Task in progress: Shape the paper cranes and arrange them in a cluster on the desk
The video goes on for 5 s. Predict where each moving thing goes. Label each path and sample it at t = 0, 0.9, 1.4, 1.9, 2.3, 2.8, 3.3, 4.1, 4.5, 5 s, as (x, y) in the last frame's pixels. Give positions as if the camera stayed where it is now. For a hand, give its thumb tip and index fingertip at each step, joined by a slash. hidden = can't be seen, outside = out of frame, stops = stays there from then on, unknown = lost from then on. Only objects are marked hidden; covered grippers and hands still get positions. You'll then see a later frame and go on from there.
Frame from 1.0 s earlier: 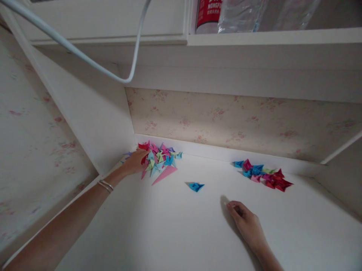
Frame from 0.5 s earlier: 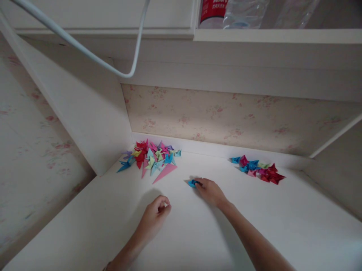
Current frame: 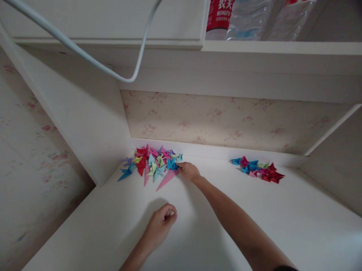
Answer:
bunch of pink and blue paper cranes: (252, 168) (254, 169) (242, 170) (229, 172) (197, 177) (187, 176) stops
blue paper crane: (235, 162) (235, 162) (235, 162) (222, 159) (216, 163) (216, 163) (201, 161) (184, 158) (181, 155) (181, 155)
red paper cranes: (275, 175) (272, 174) (267, 175) (263, 177) stops
right hand: (180, 169)/(176, 165) (272, 166)/(276, 167) unknown

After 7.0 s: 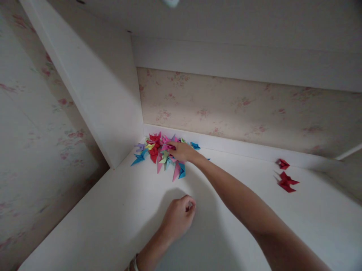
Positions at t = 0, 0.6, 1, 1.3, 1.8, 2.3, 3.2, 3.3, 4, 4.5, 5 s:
bunch of pink and blue paper cranes: (170, 148) (151, 162) (151, 162) (151, 162) (151, 162) (151, 162) (151, 162) (151, 162) hidden hidden hidden
red paper cranes: (286, 178) (286, 178) (287, 171) (283, 165) (266, 164) (245, 163) (169, 151) (169, 151) hidden hidden hidden
long pink folded paper: (176, 172) (176, 172) (176, 172) (176, 172) (176, 172) (176, 172) (171, 165) (170, 165) hidden hidden hidden
left hand: (193, 206)/(197, 209) (197, 203)/(195, 207) (196, 205)/(193, 207) (195, 204)/(194, 211) (193, 204)/(195, 210) (193, 205)/(196, 210) (193, 205)/(196, 208) (193, 205)/(196, 208) (193, 209)/(197, 211) (240, 238)/(227, 247) (241, 241)/(228, 252)
right hand: (168, 150)/(167, 145) (247, 162)/(251, 157) (282, 171)/(292, 170) (280, 163)/(287, 164) unknown

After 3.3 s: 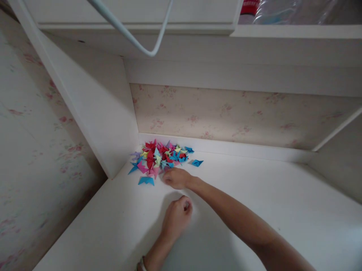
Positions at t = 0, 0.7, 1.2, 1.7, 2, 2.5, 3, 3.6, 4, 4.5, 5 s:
left hand: (189, 205)/(192, 207) (190, 209)/(193, 210) (231, 228)/(220, 239) (232, 232)/(222, 244) (235, 237)/(227, 246) (236, 239)/(229, 247) (235, 237)/(224, 249) stops
right hand: (165, 183)/(166, 186) (190, 200)/(184, 198) (219, 240)/(221, 246) (220, 244)/(225, 253) (222, 243)/(227, 254) (222, 243)/(225, 252) stops

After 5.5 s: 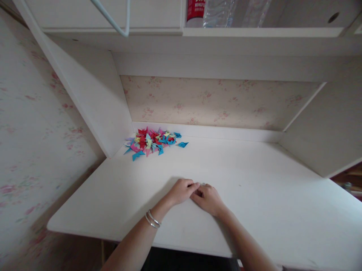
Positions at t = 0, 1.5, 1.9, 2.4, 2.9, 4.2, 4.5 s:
blue boat-shaped origami: (182, 145) (185, 143) (189, 155) (196, 177) (197, 175) stops
left hand: (199, 184)/(192, 194) (180, 146)/(182, 146) (183, 158)/(184, 152) (191, 180)/(189, 174) (192, 177)/(191, 179) stops
right hand: (191, 193)/(195, 197) (192, 190)/(195, 197) (200, 178)/(198, 182) (204, 176)/(200, 178) (205, 175)/(200, 178) (202, 177)/(201, 182) (202, 177)/(201, 182)

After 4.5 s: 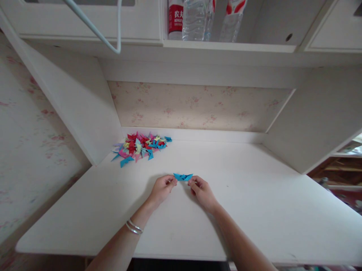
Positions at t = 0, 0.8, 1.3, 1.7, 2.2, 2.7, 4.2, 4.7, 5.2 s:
blue boat-shaped origami: (183, 178) (191, 171) (215, 143) (213, 142) stops
blue boat-shaped origami: (126, 161) (126, 161) (126, 161) (126, 161) (126, 161) (126, 161) (126, 160) (177, 172) (187, 176)
left hand: (178, 180)/(177, 184) (181, 183)/(182, 187) (183, 182)/(183, 188) (181, 182)/(182, 187) (181, 181)/(183, 186) (178, 182)/(181, 185) (121, 163)/(123, 161) (172, 174)/(174, 173) (182, 174)/(183, 178)
right hand: (189, 180)/(189, 185) (199, 166)/(197, 171) (218, 142)/(218, 143) unknown

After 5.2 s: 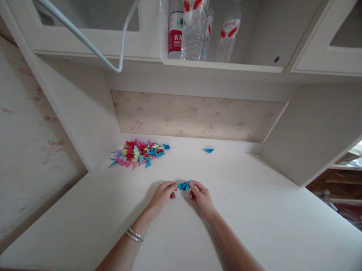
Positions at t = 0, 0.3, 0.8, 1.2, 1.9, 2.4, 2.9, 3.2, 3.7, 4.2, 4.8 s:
blue boat-shaped origami: (184, 186) (186, 185) (184, 184) (183, 182) (183, 182) (183, 182) (183, 181) (183, 183) (200, 169) (212, 155) (211, 153)
left hand: (178, 184)/(180, 188) (180, 188)/(180, 186) (179, 186)/(179, 187) (177, 184)/(177, 186) (177, 184)/(178, 187) (177, 184)/(178, 187) (176, 184)/(177, 186) (177, 181)/(176, 178) (195, 168)/(194, 168) (208, 153)/(208, 154) (208, 149)/(209, 151)
right hand: (191, 183)/(187, 184) (194, 182)/(190, 183) (191, 183)/(188, 184) (189, 185)/(186, 186) (189, 185)/(186, 186) (190, 184)/(187, 186) (190, 184)/(188, 186) (190, 185)/(187, 187) (208, 177)/(205, 181) (203, 178)/(200, 183) (202, 180)/(199, 184)

